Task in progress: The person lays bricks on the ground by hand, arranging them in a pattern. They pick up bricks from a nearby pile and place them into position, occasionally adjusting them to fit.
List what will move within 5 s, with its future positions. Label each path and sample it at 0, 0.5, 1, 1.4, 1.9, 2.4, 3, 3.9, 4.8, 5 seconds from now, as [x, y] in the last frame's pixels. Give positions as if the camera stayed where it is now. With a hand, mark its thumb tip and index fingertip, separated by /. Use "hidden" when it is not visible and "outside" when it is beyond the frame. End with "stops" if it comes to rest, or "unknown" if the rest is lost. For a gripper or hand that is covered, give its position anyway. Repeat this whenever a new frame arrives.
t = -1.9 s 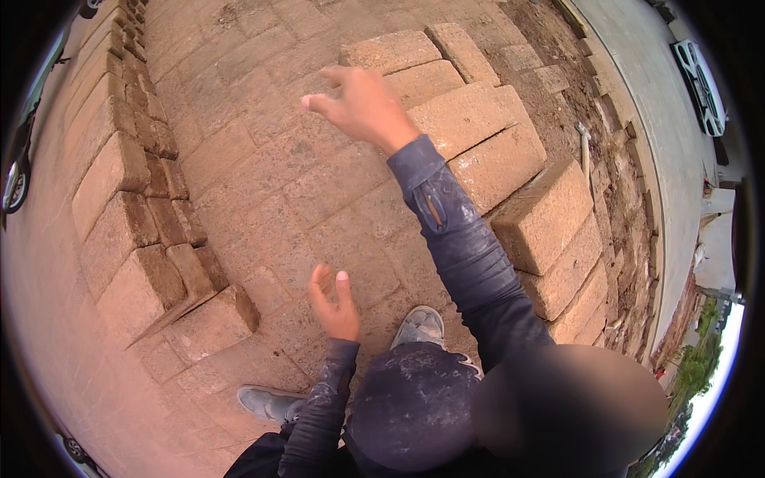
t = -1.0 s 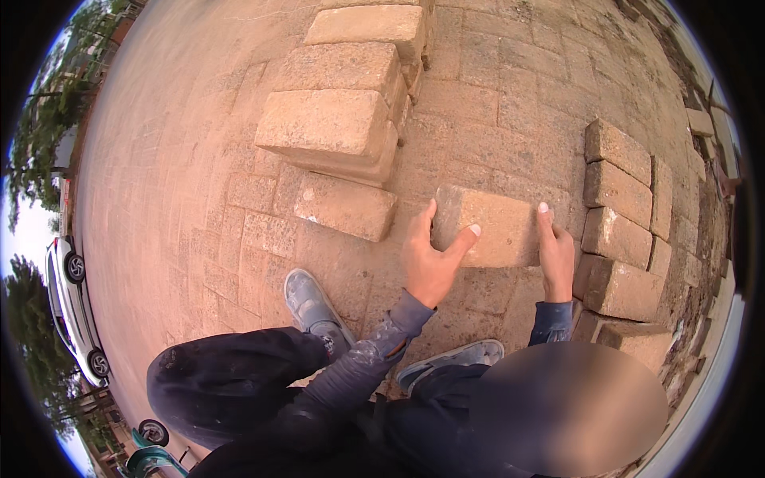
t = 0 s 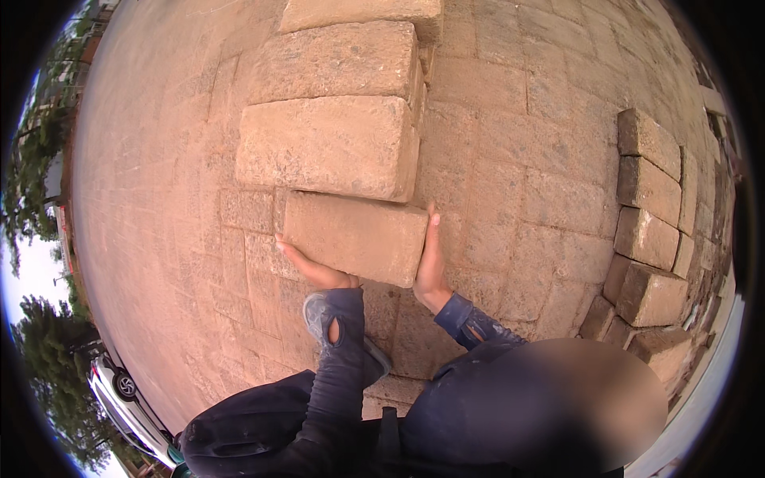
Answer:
tan paving brick: [354, 237] [318, 228] [330, 224] [330, 224] [330, 224] [330, 224] [330, 224] [330, 224] hidden hidden
tan paving brick: [651, 295] [651, 295] [651, 295] [645, 281] [513, 277] [338, 233] [326, 231] stops
rough speckled paving brick: [650, 141] [650, 141] [650, 141] [650, 141] [650, 141] [650, 141] [650, 141] [544, 136] [499, 288] [474, 317]
left hand: [283, 250]/[290, 228] [253, 232]/[260, 217] [620, 250]/[595, 232] [647, 277]/[613, 260] [468, 274]/[412, 241] [261, 254]/[263, 233] [274, 189]/[223, 179] [353, 173]/[288, 144] [491, 302]/[459, 286] [452, 306]/[430, 298]
right hand: [436, 210]/[427, 197] [388, 206]/[401, 190] [685, 188]/[685, 194] [671, 255]/[674, 268] [578, 246]/[580, 266] [404, 261]/[464, 160] [614, 100]/[632, 97] [542, 93]/[567, 81] [541, 249]/[553, 240] [512, 287]/[538, 272]

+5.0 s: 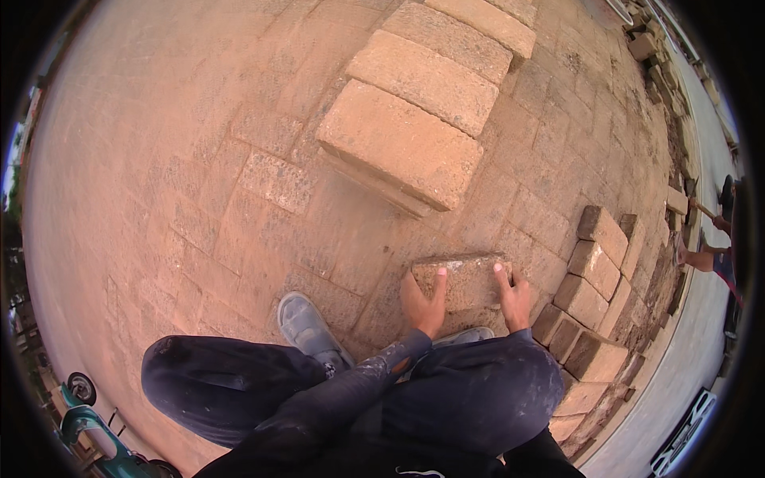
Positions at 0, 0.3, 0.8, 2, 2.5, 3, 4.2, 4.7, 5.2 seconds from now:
rough speckled paving brick: [461, 282] [380, 239] [342, 204] [356, 214] [356, 214] [356, 214] hidden hidden hidden
tan paving brick: [604, 234] [604, 234] [604, 234] [568, 212] [468, 267] [455, 300] [333, 225] [358, 225] [359, 224]
left hand: [440, 271]/[411, 267] [317, 210]/[316, 208] [343, 207]/[321, 222] [322, 213]/[301, 227] [429, 282]/[409, 270] [427, 291]/[400, 277] [258, 189]/[287, 192] [285, 161]/[302, 166] [258, 122]/[257, 108]
right hand: [494, 265]/[508, 266] [434, 243]/[440, 243] [374, 238]/[371, 253] [585, 197]/[602, 215] [480, 238]/[508, 232] [498, 275]/[490, 257] [377, 218]/[412, 207] [433, 220]/[433, 205] [608, 262]/[612, 285]

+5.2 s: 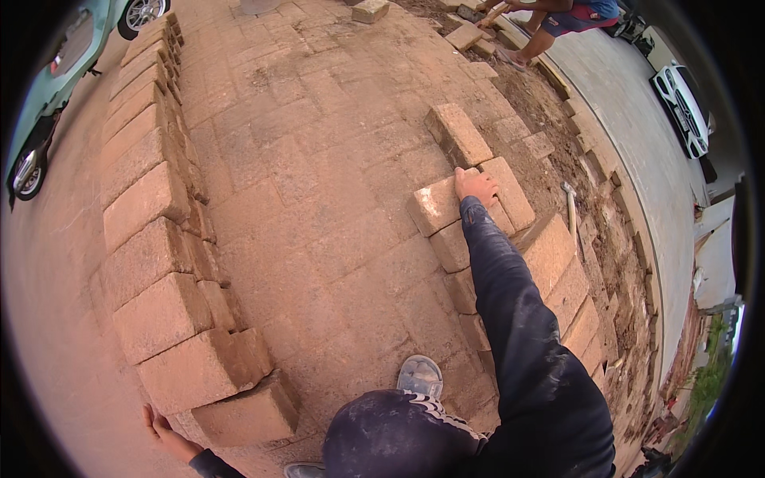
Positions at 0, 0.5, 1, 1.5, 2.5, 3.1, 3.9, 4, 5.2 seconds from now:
white-stained paving brick: [447, 202] [380, 241] [373, 315] [374, 344] [250, 414] [228, 418] [233, 414] stops
tan paving brick: [546, 251] [546, 251] [546, 251] [546, 251] [546, 251] [546, 251] [546, 251] [535, 252] [437, 387]
left hand: [151, 412]/[143, 401] [155, 378]/[138, 380] [391, 355]/[348, 320] [382, 378]/[347, 333] [259, 428]/[211, 453] [244, 438]/[199, 445] [270, 374]/[262, 349] [288, 376]/[277, 352] [398, 398]/[403, 381]
right hand: [461, 170]/[489, 176] [382, 208]/[413, 198] [362, 317]/[383, 276] [409, 348]/[361, 318] [290, 427]/[279, 439] [289, 446]/[252, 439] [571, 245]/[586, 231] [563, 238]/[582, 223] [474, 370]/[470, 338]

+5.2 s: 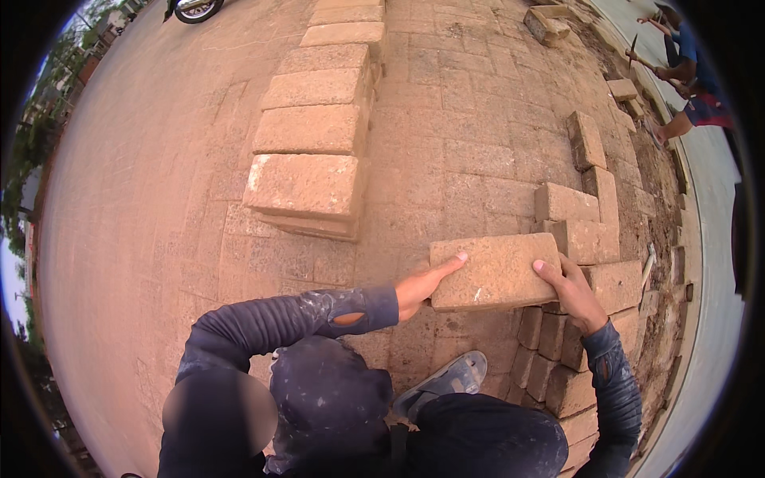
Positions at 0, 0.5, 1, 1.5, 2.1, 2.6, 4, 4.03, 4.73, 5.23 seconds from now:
tan paving brick: [495, 271] [317, 272] [327, 258] [329, 254] [329, 254] hidden hidden hidden hidden hidden
tan paving brick: [614, 287] [614, 287] [614, 287] [608, 304] [529, 302] [310, 266] [302, 259] [302, 259] hidden hidden
white-flecked paving brick: [591, 241] [591, 241] [591, 241] [591, 241] [591, 241] [591, 241] [558, 245] [558, 244] [303, 260] [286, 238]
left hand: [461, 255]/[461, 267] [310, 291]/[281, 261] [314, 281]/[281, 246] [409, 323]/[410, 293] [493, 301]/[485, 294] [306, 276]/[260, 243] [541, 233]/[519, 234] [540, 233]/[517, 231] [268, 256]/[248, 234] [238, 248]/[221, 226]
right hand: [536, 264]/[537, 258] [362, 304]/[390, 262] [354, 294]/[368, 270] [635, 258]/[647, 278] [542, 275]/[564, 287] [367, 297]/[394, 269] [574, 227]/[597, 236] [573, 228]/[593, 235] [350, 291]/[384, 236] [303, 269]/[315, 211]

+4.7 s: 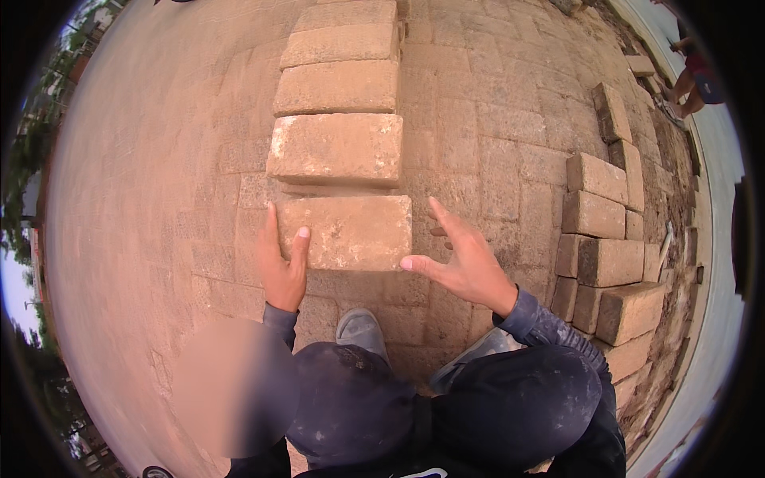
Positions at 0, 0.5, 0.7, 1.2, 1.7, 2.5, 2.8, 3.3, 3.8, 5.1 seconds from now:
white-flecked paving brick: [345, 233] [331, 209] [343, 215] stops
tan paving brick: [631, 312] [631, 312] [631, 312] [621, 302] [624, 307] [373, 299] [359, 277] [356, 283] [366, 287] hidden
tan paving brick: [628, 356] [628, 356] [628, 356] [628, 356] [628, 356] [628, 356] [628, 356] [628, 356] [610, 353] [343, 282]
left hand: [305, 231]/[279, 207] [268, 224]/[245, 200] [268, 211]/[249, 195] [510, 265]/[515, 243] [598, 307]/[586, 288] [333, 295]/[328, 280] [355, 307]/[308, 267] [400, 318]/[390, 296] [570, 376]/[559, 340] [294, 283]/[275, 266]
right hand: [407, 266]/[436, 204] [353, 243]/[364, 177] [388, 250]/[411, 178] [648, 268]/[655, 284] [642, 270]/[657, 280] [411, 301]/[436, 284] [380, 307]/[407, 281] [492, 249]/[502, 235] [649, 321]/[643, 332] [396, 287]/[421, 257]

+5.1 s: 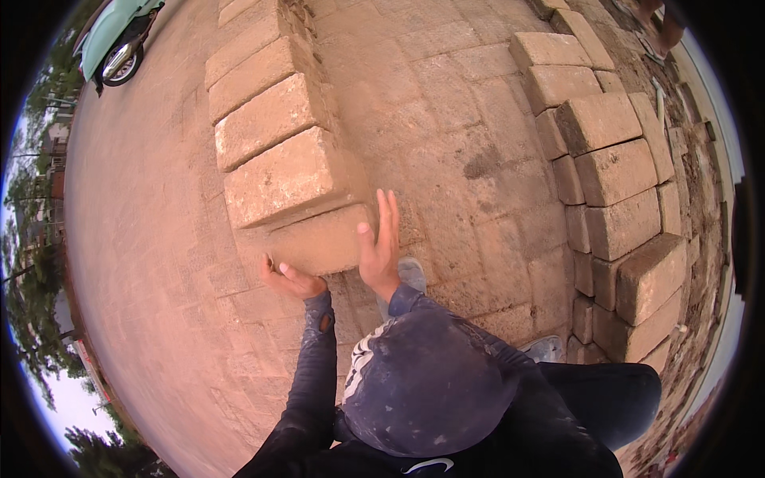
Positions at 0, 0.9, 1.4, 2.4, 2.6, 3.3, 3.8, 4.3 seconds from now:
tan paving brick: [599, 122] [594, 123] [574, 119] [311, 248] [305, 244] [301, 232] hidden hidden
left hand: [282, 263]/[263, 256] [567, 150]/[545, 123] [552, 108]/[517, 110] [254, 288]/[240, 279] [246, 286]/[233, 272] [342, 173]/[306, 136] [357, 193]/[307, 147] [360, 195]/[307, 149]
right hand: [362, 225]/[383, 191] [617, 104]/[640, 125] [590, 101]/[617, 122] [344, 261]/[367, 187] [330, 247]/[351, 174] [546, 54]/[564, 56] [557, 41]/[595, 58] [552, 38]/[590, 50]

